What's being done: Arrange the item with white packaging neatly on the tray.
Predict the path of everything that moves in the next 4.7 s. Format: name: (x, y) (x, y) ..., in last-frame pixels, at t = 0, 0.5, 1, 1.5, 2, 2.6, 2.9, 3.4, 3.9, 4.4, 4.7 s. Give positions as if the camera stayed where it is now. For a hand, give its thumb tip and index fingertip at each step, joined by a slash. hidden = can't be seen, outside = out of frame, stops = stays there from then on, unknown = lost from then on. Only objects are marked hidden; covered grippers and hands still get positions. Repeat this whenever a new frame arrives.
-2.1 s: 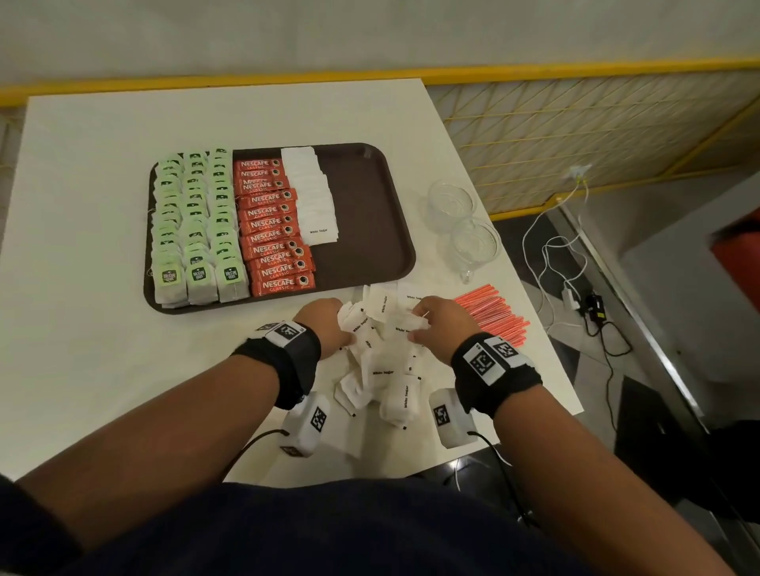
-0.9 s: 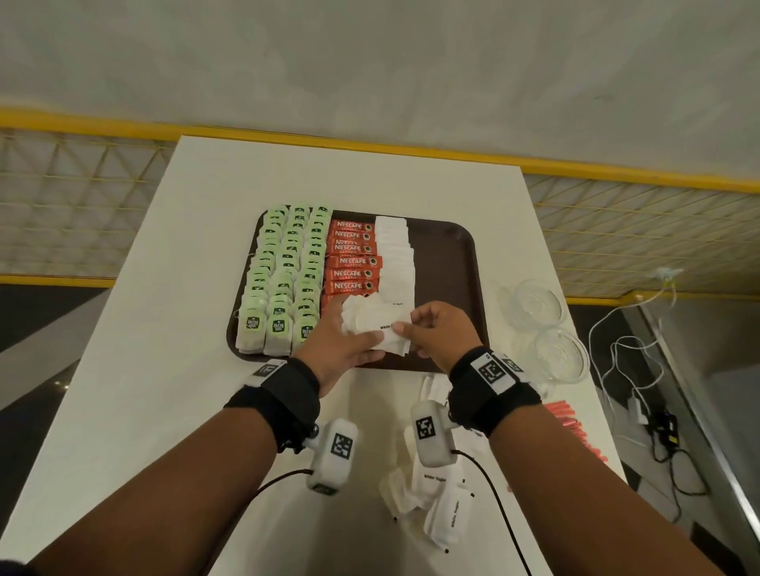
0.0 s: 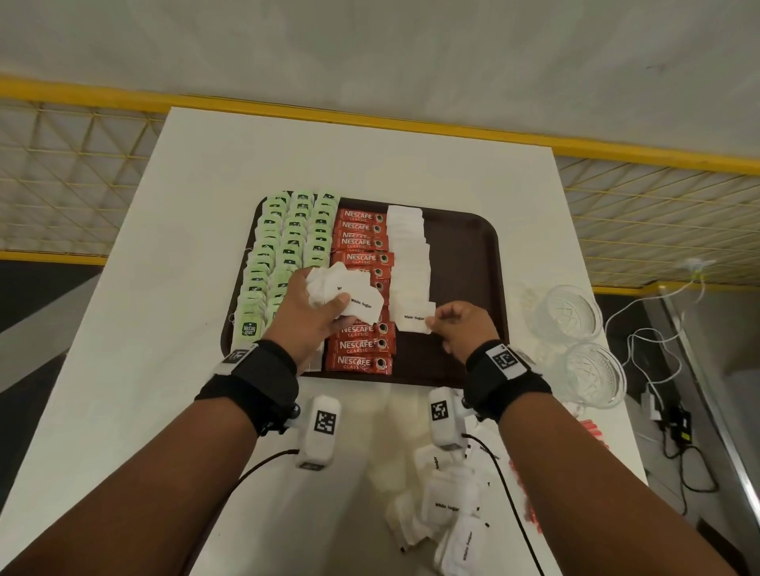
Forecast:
first bunch of white sugar packets: (344, 292) (355, 297) (356, 291) (350, 298) (361, 304) (353, 315) (363, 323) (355, 321) (369, 331) (362, 334) (372, 341)
white sugar packet: hidden hidden (409, 303) (412, 328) hidden hidden hidden hidden hidden hidden hidden
white sugar packet: hidden hidden hidden hidden (394, 313) (413, 338) (412, 338) hidden hidden hidden hidden
left hand: (346, 295)/(326, 272) (363, 307)/(339, 278) (369, 306)/(347, 277) (363, 314)/(341, 285) (381, 321)/(363, 288) (350, 321)/(348, 296) (366, 331)/(358, 302) (346, 320)/(356, 302) (369, 336)/(363, 311) (352, 331)/(364, 318) (369, 340)/(369, 320)
right hand: (426, 318)/(432, 317) (408, 296)/(417, 310) (426, 307)/(427, 308) (422, 326)/(428, 328) (401, 310)/(407, 314) (420, 335)/(432, 334) (418, 316)/(431, 322) (425, 341)/(431, 339) (415, 318)/(431, 321) (427, 351)/(437, 351) (423, 348)/(438, 353)

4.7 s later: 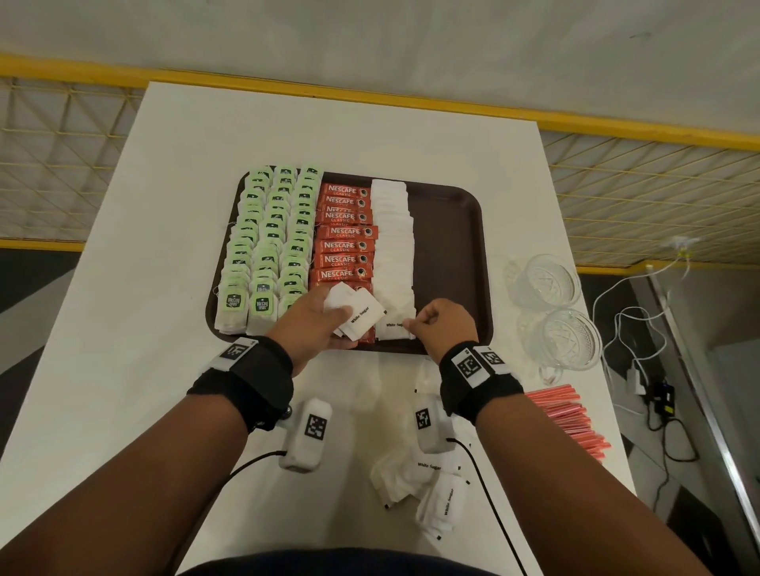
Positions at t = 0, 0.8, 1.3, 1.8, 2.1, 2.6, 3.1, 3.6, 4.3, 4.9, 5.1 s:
white sugar packet: hidden hidden (390, 262) (432, 195) (422, 194) stops
second bunch of white sugar packets: hidden hidden hidden hidden hidden hidden (446, 379) (435, 383) (432, 384) (466, 379) (473, 375)
left hand: (351, 309)/(353, 290) (354, 306)/(361, 294) (393, 267)/(386, 251) (385, 231)/(384, 225) (373, 234)/(372, 228) (385, 260)/(385, 262) (431, 378)/(417, 375) (422, 396)/(415, 389) (418, 395)/(414, 380) (427, 388)/(433, 365) (428, 389)/(427, 375)
right hand: (406, 318)/(421, 322) (409, 326)/(417, 325) (402, 267)/(405, 264) (440, 203)/(442, 203) (430, 198)/(434, 203) (439, 235)/(450, 234) (450, 388)/(463, 360) (431, 409)/(446, 369) (430, 408)/(442, 383) (456, 393)/(467, 380) (472, 383)/(476, 373)

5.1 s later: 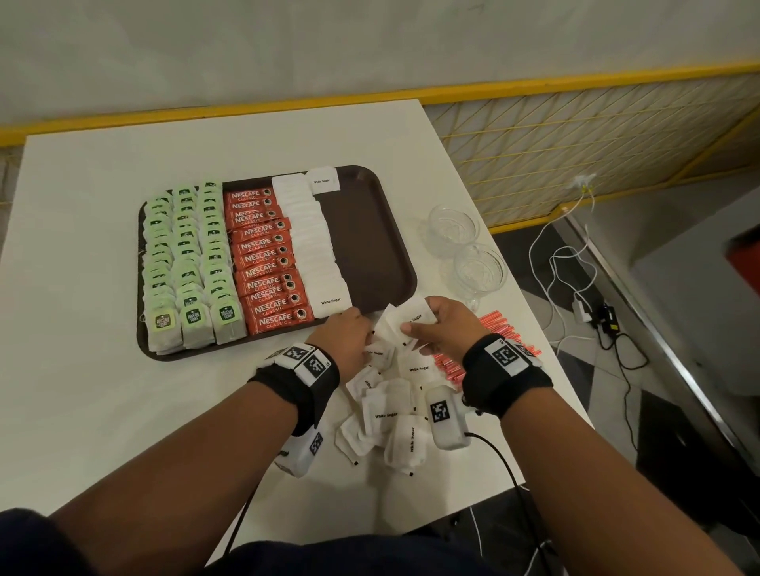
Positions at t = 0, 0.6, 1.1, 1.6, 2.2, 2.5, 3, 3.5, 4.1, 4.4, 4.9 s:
second bunch of white sugar packets: (404, 322) (351, 269) (286, 223) (283, 226) (282, 202) (274, 200) hidden hidden hidden hidden hidden
white sugar packet: hidden hidden (327, 203) (326, 185) (319, 175) hidden hidden hidden hidden hidden hidden
white sugar packet: hidden hidden hidden hidden (305, 199) (335, 189) (323, 187) hidden hidden hidden hidden
white sugar packet: hidden hidden hidden hidden hidden hidden (292, 211) (336, 193) (334, 200) stops
left hand: (371, 349)/(368, 337) (355, 272)/(341, 262) (292, 223)/(284, 212) (286, 228)/(272, 216) (290, 201)/(283, 196) (270, 202)/(270, 197) (285, 218)/(280, 198) (283, 201)/(275, 189) (281, 215)/(281, 208) (337, 297)/(337, 301) (368, 399)/(360, 372)
right hand: (403, 329)/(408, 320) (356, 268)/(354, 263) (337, 208)/(339, 207) (334, 186)/(340, 186) (312, 203)/(318, 204) (341, 193)/(344, 193) (325, 181)/(333, 187) (347, 187)/(347, 188) (342, 198)/(354, 196) (391, 305)/(394, 300) (384, 422)/(402, 371)

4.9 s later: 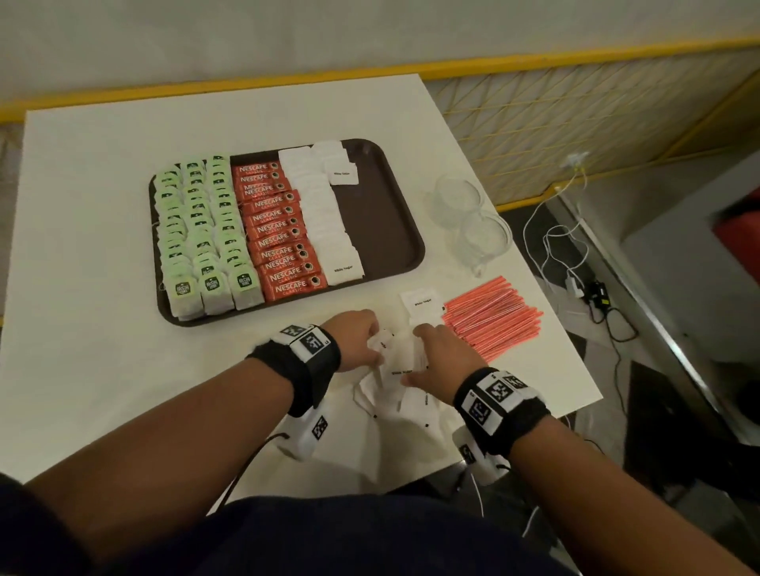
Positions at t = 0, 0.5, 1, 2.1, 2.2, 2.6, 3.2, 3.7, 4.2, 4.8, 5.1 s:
third bunch of white sugar packets: (397, 353) (388, 325) (340, 231) (284, 184) (285, 187) (292, 182) (281, 187) (285, 178) (287, 190) (308, 198) (313, 194)
white sugar packet: hidden hidden hidden hidden hidden hidden hidden (315, 182) (355, 188) (341, 185) hidden
left hand: (385, 358)/(375, 334) (372, 317)/(372, 318) (341, 235)/(335, 206) (288, 183)/(272, 175) (289, 185)/(274, 178) (305, 185)/(286, 172) (289, 191)/(276, 181) (305, 183)/(290, 172) (290, 192)/(281, 178) (317, 202)/(303, 184) (327, 201)/(317, 181)
right hand: (401, 378)/(415, 333) (400, 344)/(405, 331) (348, 246)/(349, 227) (360, 176)/(362, 175) (354, 175)/(358, 176) (323, 161)/(334, 175) (355, 181)/(360, 179) (325, 175)/(333, 182) (362, 191)/(368, 193) (326, 170)/(336, 173) (337, 192)/(339, 185)

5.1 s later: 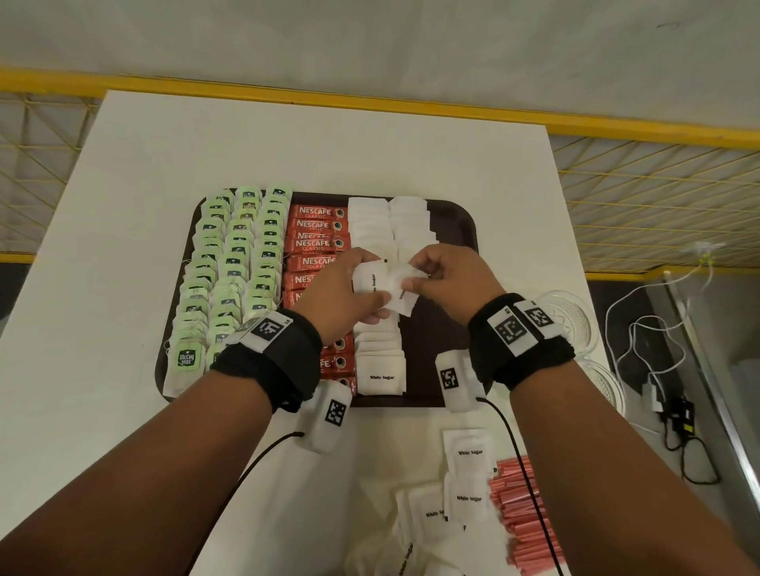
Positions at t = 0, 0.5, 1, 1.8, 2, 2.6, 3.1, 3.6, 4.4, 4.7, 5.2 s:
third bunch of white sugar packets: (373, 280) (342, 272) hidden hidden hidden hidden hidden hidden hidden hidden hidden
white sugar packet: (405, 289) (423, 274) hidden hidden hidden hidden hidden hidden hidden hidden hidden
white sugar packet: hidden hidden (369, 275) (427, 284) (422, 288) (422, 288) (422, 288) (422, 288) (422, 288) (422, 288) hidden
fourth bunch of white sugar packets: hidden hidden hidden hidden hidden outside outside outside (404, 469) (386, 348) (354, 296)
left hand: (387, 295)/(383, 264) (336, 266)/(332, 254) (360, 276)/(354, 265) (361, 284)/(353, 264) (352, 291)/(345, 272) (406, 439)/(398, 437) (415, 575)/(382, 539) outside/(383, 559) (401, 444)/(406, 428) (397, 355)/(393, 310) (366, 301)/(355, 273)
right hand: (404, 280)/(409, 270) (433, 273)/(443, 279) (393, 271)/(399, 276) (438, 290)/(444, 287) (429, 290)/(436, 295) (461, 456)/(472, 448) outside/(445, 559) outside/(438, 563) (432, 459)/(435, 453) (414, 356)/(426, 349) (437, 302)/(448, 298)

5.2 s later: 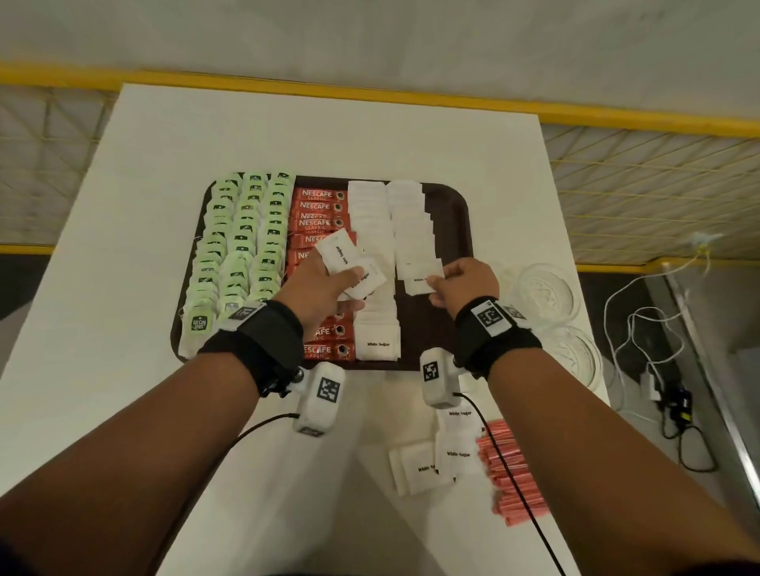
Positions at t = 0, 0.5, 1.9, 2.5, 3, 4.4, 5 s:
fourth bunch of white sugar packets: (350, 264) (362, 268) (359, 278) (379, 295) (371, 286) hidden hidden
white sugar packet: hidden hidden hidden (402, 292) (419, 297) hidden hidden
left hand: (362, 270)/(353, 247) (363, 274)/(359, 248) (361, 275)/(367, 257) (395, 297)/(391, 278) (376, 285)/(378, 271) (422, 394)/(410, 394) (421, 483)/(420, 429)
right hand: (429, 276)/(440, 273) (421, 256)/(437, 264) (429, 286)/(434, 282) (409, 281)/(418, 281) (429, 302)/(439, 305) (455, 398)/(462, 382) (444, 460)/(456, 406)

